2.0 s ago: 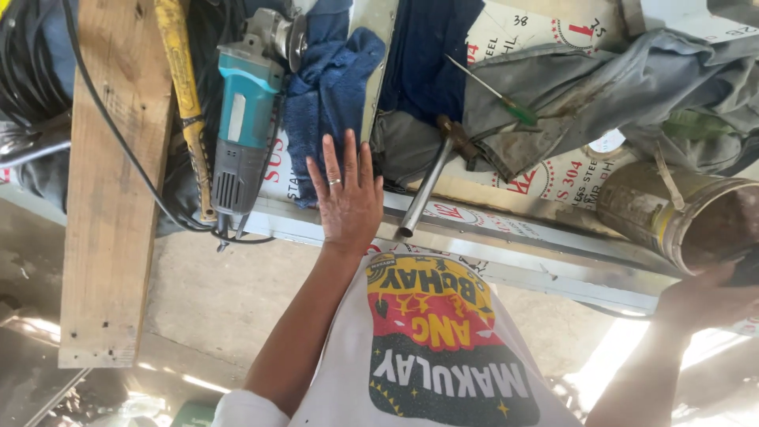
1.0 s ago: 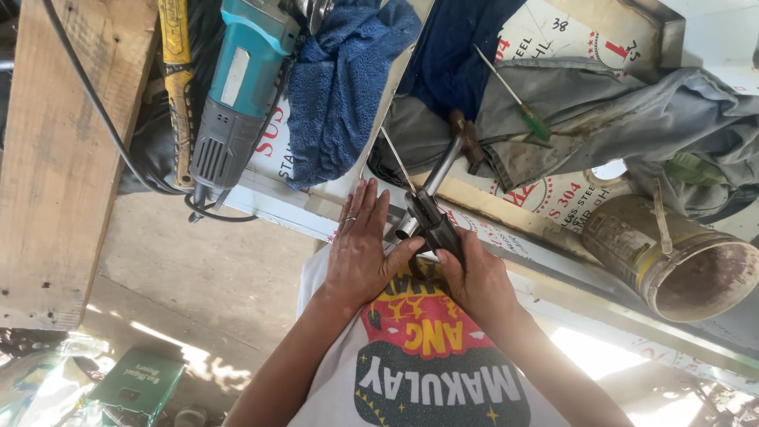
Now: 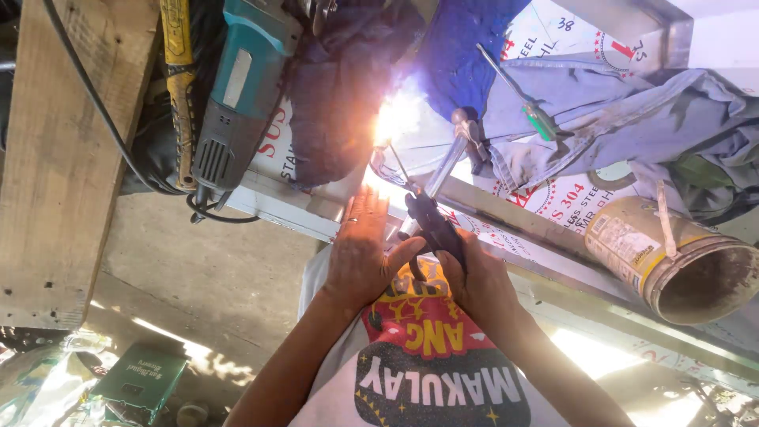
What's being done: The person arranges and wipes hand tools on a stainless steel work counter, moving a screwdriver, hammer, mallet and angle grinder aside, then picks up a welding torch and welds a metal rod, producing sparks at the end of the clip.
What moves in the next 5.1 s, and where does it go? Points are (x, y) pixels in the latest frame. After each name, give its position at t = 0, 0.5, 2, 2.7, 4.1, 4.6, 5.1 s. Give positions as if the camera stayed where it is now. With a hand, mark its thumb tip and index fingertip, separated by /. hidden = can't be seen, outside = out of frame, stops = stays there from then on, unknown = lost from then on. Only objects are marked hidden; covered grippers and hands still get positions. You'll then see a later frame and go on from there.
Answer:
black welding electrode holder: (435, 228) (463, 272) (469, 269) (459, 260) (590, 178) (679, 164) (667, 130)
stained plastic bucket: (672, 260) (672, 260) (696, 271) (656, 89) (589, 28) (535, 18) (566, 71)
left hand: (423, 245)/(382, 193) (439, 287)/(438, 276) (440, 290)/(443, 275) (435, 283)/(432, 268) (532, 196)/(533, 171) (514, 79)/(464, 36) (525, 117)/(509, 52)
right hand: (443, 257)/(447, 238) (585, 243)/(579, 241) (645, 262)/(660, 272) (587, 153)/(607, 152) (554, 226)/(551, 215) (632, 210)/(624, 199) (628, 168)/(627, 159)

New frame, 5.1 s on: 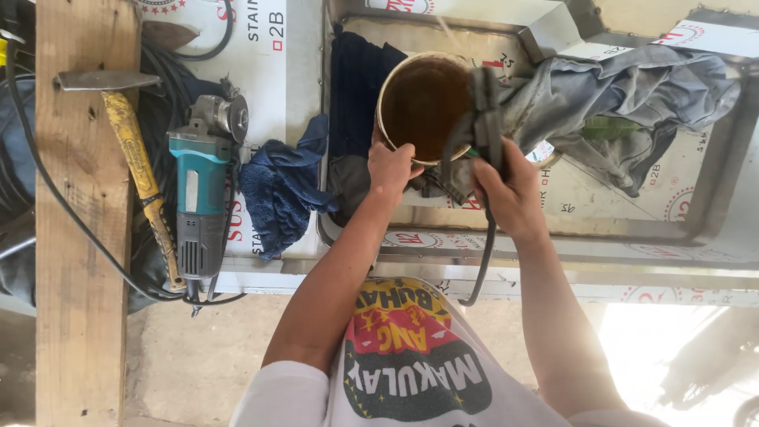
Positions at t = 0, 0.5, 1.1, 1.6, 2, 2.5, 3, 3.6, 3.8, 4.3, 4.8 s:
black welding electrode holder: (485, 125) (444, 92) (432, 106) (522, 106) (556, 135) (584, 150) (620, 167) (583, 162) (566, 117) (481, 88) (478, 101)
stained plastic bucket: (427, 109) (444, 93) (444, 93) (444, 93) (444, 93) (444, 93) (444, 93) (445, 104) (446, 110) (452, 115) (452, 115)
green-handled screwdriver: (470, 152) (470, 152) (470, 152) (470, 152) (476, 138) (501, 142) (628, 199) (480, 170) (475, 178) (455, 205) (399, 229)
blue terry towel: (285, 187) (285, 187) (296, 166) (297, 173) stops
left hand: (411, 151)/(380, 114) (387, 212)/(379, 201) (317, 199)/(300, 178) (412, 192)/(399, 183) (473, 163)/(471, 153) (473, 146)/(476, 138) (568, 203)/(572, 192) (436, 163)/(443, 151) (433, 171)/(435, 171) (420, 207)/(430, 181) (375, 236)/(378, 214)
right hand: (477, 159)/(476, 152) (438, 118)/(454, 101) (431, 135)/(450, 105) (503, 138)/(531, 110) (530, 168)/(555, 145) (548, 189)/(569, 166) (577, 207)/(602, 188) (563, 195)/(574, 167) (534, 150)/(546, 122) (469, 109)/(472, 95) (462, 138)/(486, 106)

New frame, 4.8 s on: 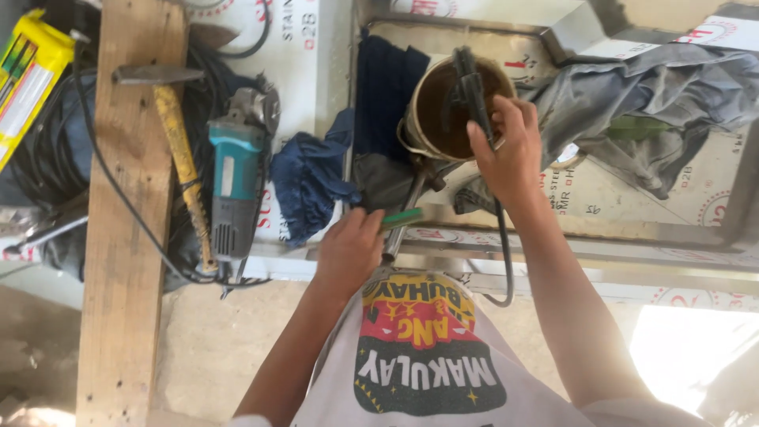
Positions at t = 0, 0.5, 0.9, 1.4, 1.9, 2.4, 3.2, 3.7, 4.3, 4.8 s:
black welding electrode holder: (473, 97) (462, 186) stops
green-handled screwdriver: (389, 221) (405, 158) (371, 118) stops
steel-handled ball-peen hammer: (412, 198) (412, 198) (412, 198) (407, 211) (400, 271) (379, 280) (367, 286) (353, 302) (366, 292) (366, 309)
blue terry towel: (312, 180) (317, 161) (315, 160) (317, 162) (317, 173) (305, 190) (304, 181) stops
left hand: (380, 233)/(382, 211) (345, 188)/(333, 157) (343, 187)/(330, 153) (336, 183)/(330, 166) (330, 193)/(326, 182) (314, 217)/(310, 192) (311, 206)/(289, 178) (313, 206)/(293, 178) stops
right hand: (463, 135)/(485, 102) (409, 182)/(417, 171) (371, 125)/(392, 93) (400, 191)/(424, 179) (395, 231)/(387, 237) (390, 228)/(382, 242) (379, 232)/(370, 249) (370, 245)/(363, 263) (371, 255)/(366, 260) (356, 276)/(360, 256)

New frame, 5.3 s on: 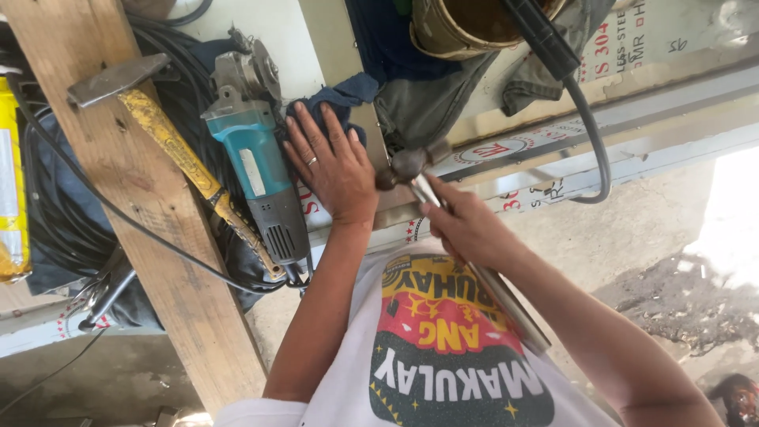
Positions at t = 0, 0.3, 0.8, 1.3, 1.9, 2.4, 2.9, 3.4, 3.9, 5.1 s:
steel-handled ball-peen hammer: (458, 232) (484, 204) (470, 206) (478, 194) (451, 195) (472, 186) (474, 167) (452, 188) (476, 193) (441, 223)
blue terry towel: (328, 109) (328, 109) (324, 106) (325, 101) (319, 98) (321, 101) (325, 97) (326, 97) (318, 99) (321, 91)
left hand: (349, 131)/(320, 105) (351, 129)/(320, 101) (349, 125)/(320, 98) (349, 125)/(318, 98) (349, 124)/(319, 97) (349, 123)/(320, 97) (350, 122)/(322, 94) (351, 120)/(320, 91) (343, 121)/(314, 94) (348, 117)/(319, 89)
right hand: (427, 203)/(426, 175) (452, 182)/(456, 147) (443, 174)/(448, 137) (451, 172)/(457, 137) (433, 167)/(431, 151) (442, 154)/(440, 132) (455, 139)/(449, 145) (432, 138)/(432, 154) (448, 144)/(451, 160) (437, 160)/(437, 179)

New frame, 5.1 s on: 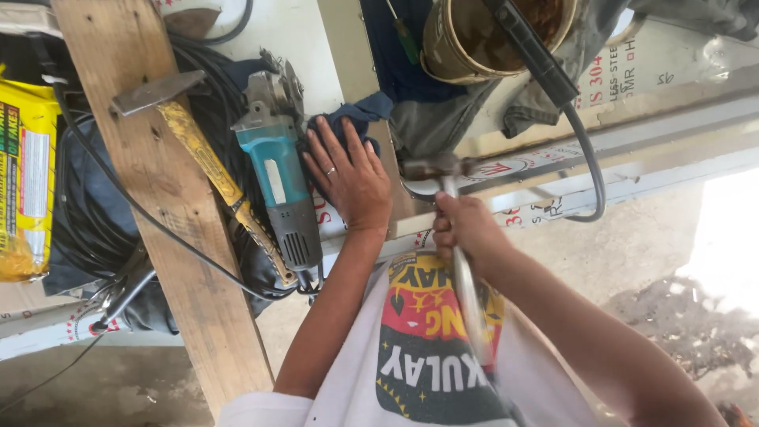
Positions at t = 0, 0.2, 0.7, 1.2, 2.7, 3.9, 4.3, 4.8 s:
black welding electrode holder: (535, 52) (535, 52) (535, 52) (535, 52) (531, 8) (535, 161) (540, 160) (534, 172)
steel-handled ball-peen hammer: (459, 249) (492, 232) (502, 222) (512, 210) (496, 135) stops
blue terry towel: (346, 126) (343, 130) (345, 130) (345, 125) (376, 157) (385, 170) (387, 172) (387, 185)
left hand: (370, 149)/(345, 124) (370, 148)/(344, 123) (370, 151)/(345, 125) (369, 148)/(344, 123) (402, 166)/(388, 158) (419, 191)/(416, 162) (414, 181)/(404, 159) (523, 199)/(516, 190)
right hand: (452, 190)/(453, 208) (471, 183)/(473, 198) (473, 176)/(478, 193) (467, 176)/(482, 195) (520, 37)/outside (550, 168)/(546, 152) (555, 166)/(554, 153) (549, 177)/(564, 157)

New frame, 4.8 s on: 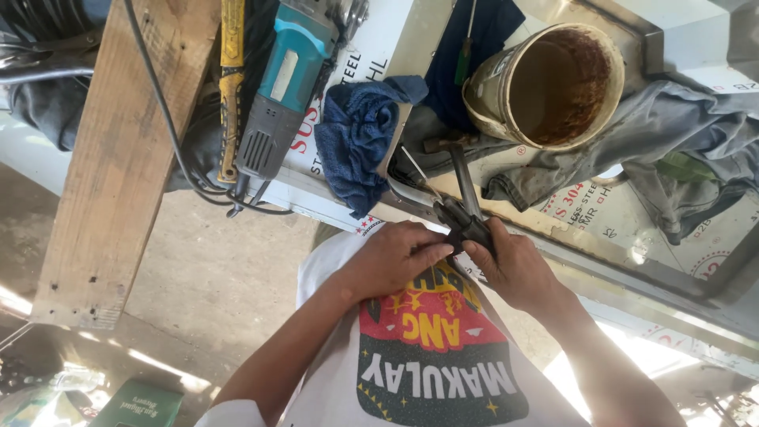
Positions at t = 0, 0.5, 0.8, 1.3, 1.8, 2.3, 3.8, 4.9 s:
left hand: (439, 242)/(438, 233) (437, 246)/(442, 243) (439, 245)/(445, 242) (429, 237)/(410, 213) (450, 259)/(449, 258) (446, 252)/(442, 253) stops
right hand: (467, 243)/(486, 240) (458, 249)/(488, 248) (463, 248)/(493, 247) (475, 253)/(502, 254) (471, 255)/(497, 256) (465, 249)/(488, 248) stops

